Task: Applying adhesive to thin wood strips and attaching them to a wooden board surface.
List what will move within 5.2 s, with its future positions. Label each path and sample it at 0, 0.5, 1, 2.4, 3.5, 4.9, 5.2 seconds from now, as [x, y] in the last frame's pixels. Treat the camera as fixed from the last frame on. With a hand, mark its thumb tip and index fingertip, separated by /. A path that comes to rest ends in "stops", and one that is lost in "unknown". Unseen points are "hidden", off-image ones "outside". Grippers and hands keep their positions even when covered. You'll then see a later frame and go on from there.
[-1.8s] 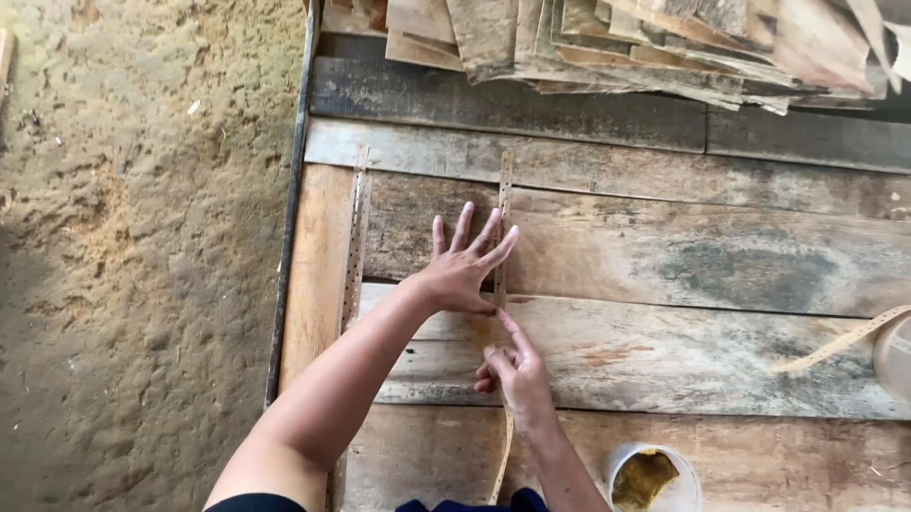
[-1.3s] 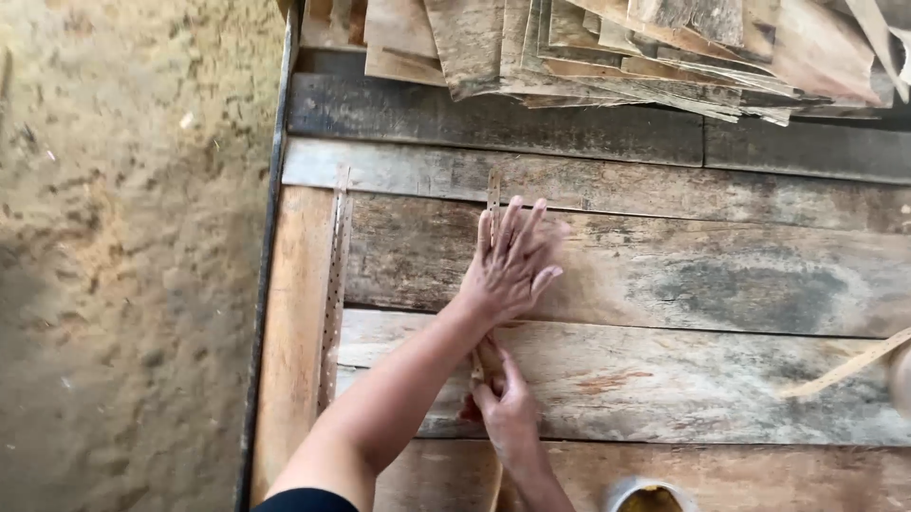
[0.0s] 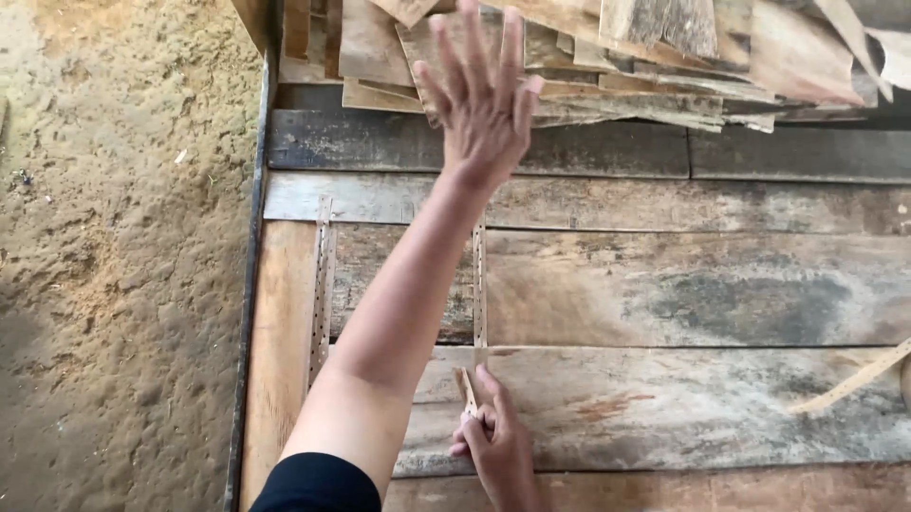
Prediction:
long perforated tan tape strip: [470, 401] [472, 397] outside outside outside outside outside
left hand: [537, 74]/[502, 17] [508, 183]/[484, 123] outside outside outside outside outside
right hand: [472, 429]/[481, 371] [467, 419]/[472, 377] outside outside outside outside outside

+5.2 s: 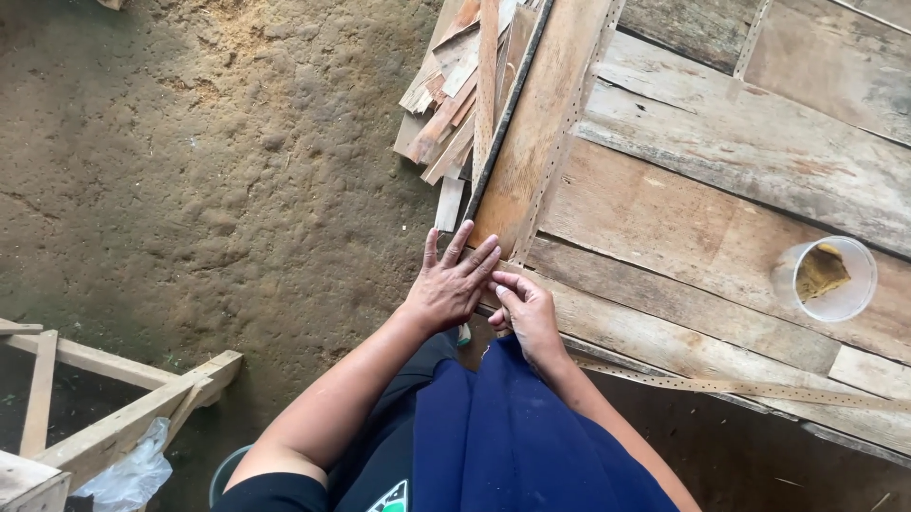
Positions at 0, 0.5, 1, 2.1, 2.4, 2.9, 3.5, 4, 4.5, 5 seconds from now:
long perforated tan tape strip: [626, 375] [639, 374] [666, 380] [492, 254] [497, 258] [499, 254] [508, 256] [562, 294] [581, 323] [610, 341]
left hand: [483, 282]/[500, 250] [490, 293]/[507, 266] [484, 297]/[505, 267] [480, 283]/[481, 284] [481, 278]/[485, 273] [483, 276]/[493, 253] [491, 277]/[494, 243] [500, 282]/[496, 248] [555, 217]/[564, 175] [550, 223]/[556, 180]
right hand: [503, 289]/[496, 276] [507, 290]/[510, 293] [544, 280]/[541, 283] [493, 253]/[498, 252] [495, 252]/[499, 250] [504, 246]/[505, 243] [509, 234]/[500, 229] [571, 174]/[571, 166] [629, 225]/[633, 209] [665, 245]/[672, 219]

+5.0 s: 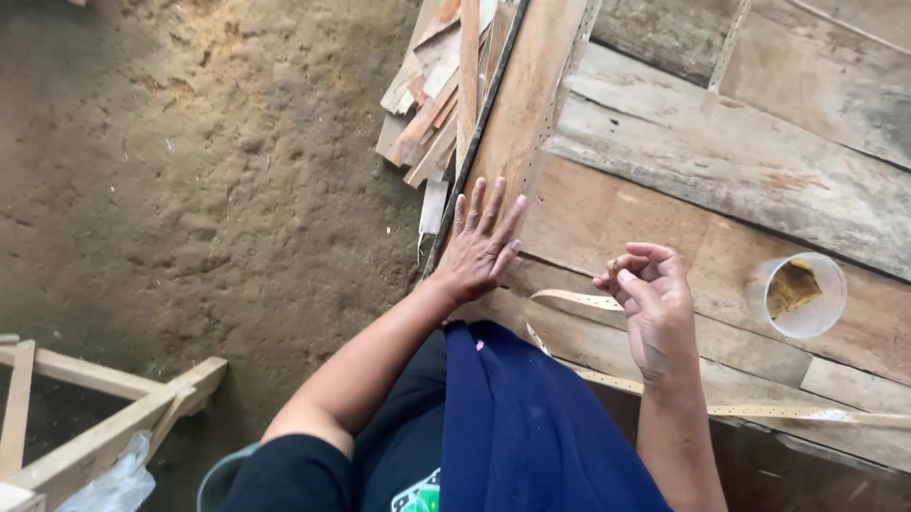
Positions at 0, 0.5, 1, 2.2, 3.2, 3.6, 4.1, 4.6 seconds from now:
long perforated tan tape strip: [572, 367] [572, 415] [738, 342] [759, 300] [633, 112] [593, 30] [554, 18] [555, 39]
left hand: [518, 242]/[524, 199] [623, 333]/[623, 341] [709, 343]/[703, 364] [821, 311]/[816, 334] [547, 102]/[559, 78] [528, 43]/[526, 9] [524, 10]/outside [527, 9]/outside
right hand: [627, 271]/[634, 245] [757, 297]/[784, 256] [909, 339]/outside [713, 340]/[719, 286] [657, 14]/[656, 8] outside outside/[547, 3] [550, 6]/[547, 24]

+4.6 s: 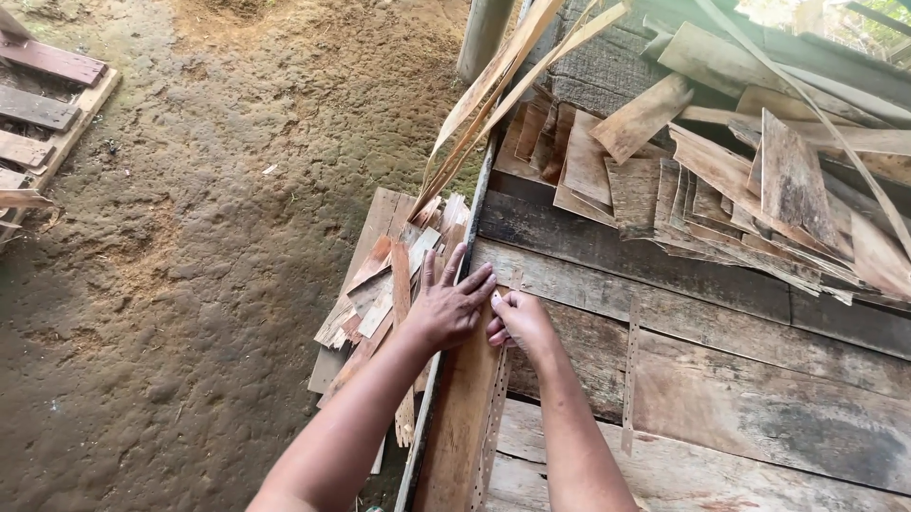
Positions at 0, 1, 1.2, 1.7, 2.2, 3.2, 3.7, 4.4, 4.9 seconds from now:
long perforated tan tape strip: [505, 327] [543, 302] [536, 299] [456, 411] [462, 421] [471, 432] [494, 440] [511, 443] outside
left hand: [475, 309]/[493, 280] [503, 290]/[509, 271] [532, 322]/[519, 306] [455, 328]/[455, 316] [448, 329]/[451, 316] [462, 339]/[471, 335] [473, 388]/[469, 355] [497, 480]/[490, 469] outside
right hand: [496, 300]/[495, 311] [543, 263]/[534, 269] [549, 260]/[541, 261] [502, 280]/[507, 278] [506, 277]/[519, 272] [478, 213]/[506, 188] [524, 167]/[557, 136] [518, 453]/[496, 432] outside

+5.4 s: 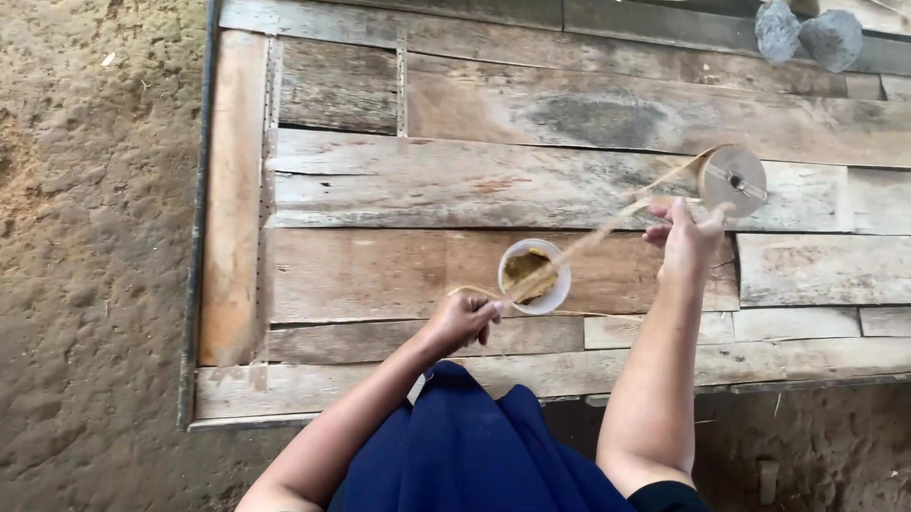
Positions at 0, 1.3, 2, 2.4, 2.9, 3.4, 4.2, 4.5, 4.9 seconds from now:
long perforated tan tape strip: [520, 292] [461, 329] [414, 388] [475, 384] [488, 426] [497, 405] [398, 327] stops
left hand: [496, 306]/[494, 324] [455, 349]/[482, 371] [519, 413]/[535, 402] [442, 408]/[463, 385] [501, 332]/[509, 318] [475, 313]/[483, 302] [571, 331]/[588, 305] stops
right hand: [685, 200]/[727, 202] [533, 316]/[504, 275] [599, 249]/[580, 241] [677, 294]/[670, 281] [637, 346]/[620, 340] [635, 352]/[620, 350] [597, 346]/[584, 348] stops

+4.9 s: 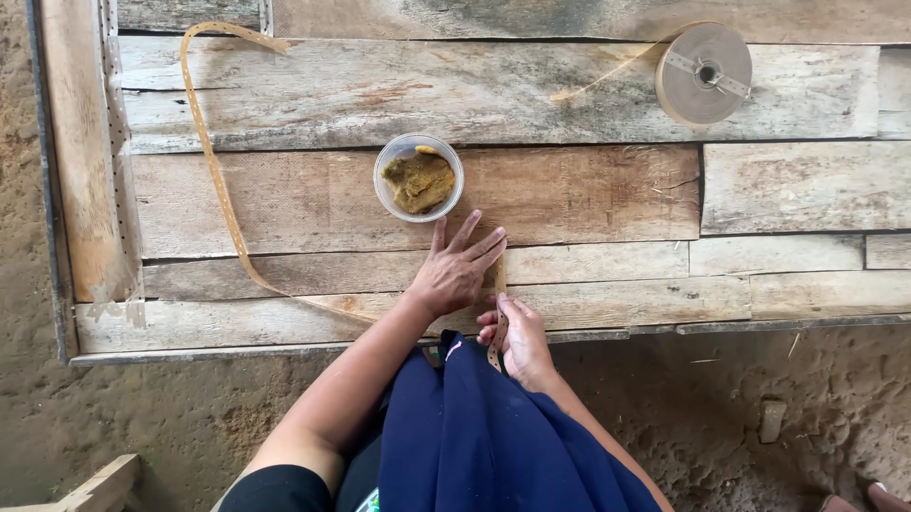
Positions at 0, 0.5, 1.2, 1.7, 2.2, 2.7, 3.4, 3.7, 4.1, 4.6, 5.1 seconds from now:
long perforated tan tape strip: [249, 270] [249, 265] [258, 266] [257, 264] [260, 274] [267, 264] [304, 306] [247, 295] [211, 269] [216, 248] [89, 227]
left hand: [473, 273]/[503, 243] [503, 259]/[504, 242] [502, 278]/[506, 241] [502, 301]/[505, 243] [501, 301]/[503, 244] [523, 272]/[514, 209] [515, 301]/[549, 334] [402, 319]/[415, 321] [293, 272]/[308, 293] [294, 251]/[302, 270] [138, 277]/[181, 275]
right hand: [507, 294]/[494, 298] [497, 300]/[488, 308] [498, 297]/[490, 304] [498, 302]/[493, 310] [493, 315]/[493, 321] [548, 300]/[532, 297] [582, 299]/[560, 274] [505, 226]/[496, 191] [441, 92]/[484, 70] [376, 265]/[332, 223] [326, 314]/[310, 264]

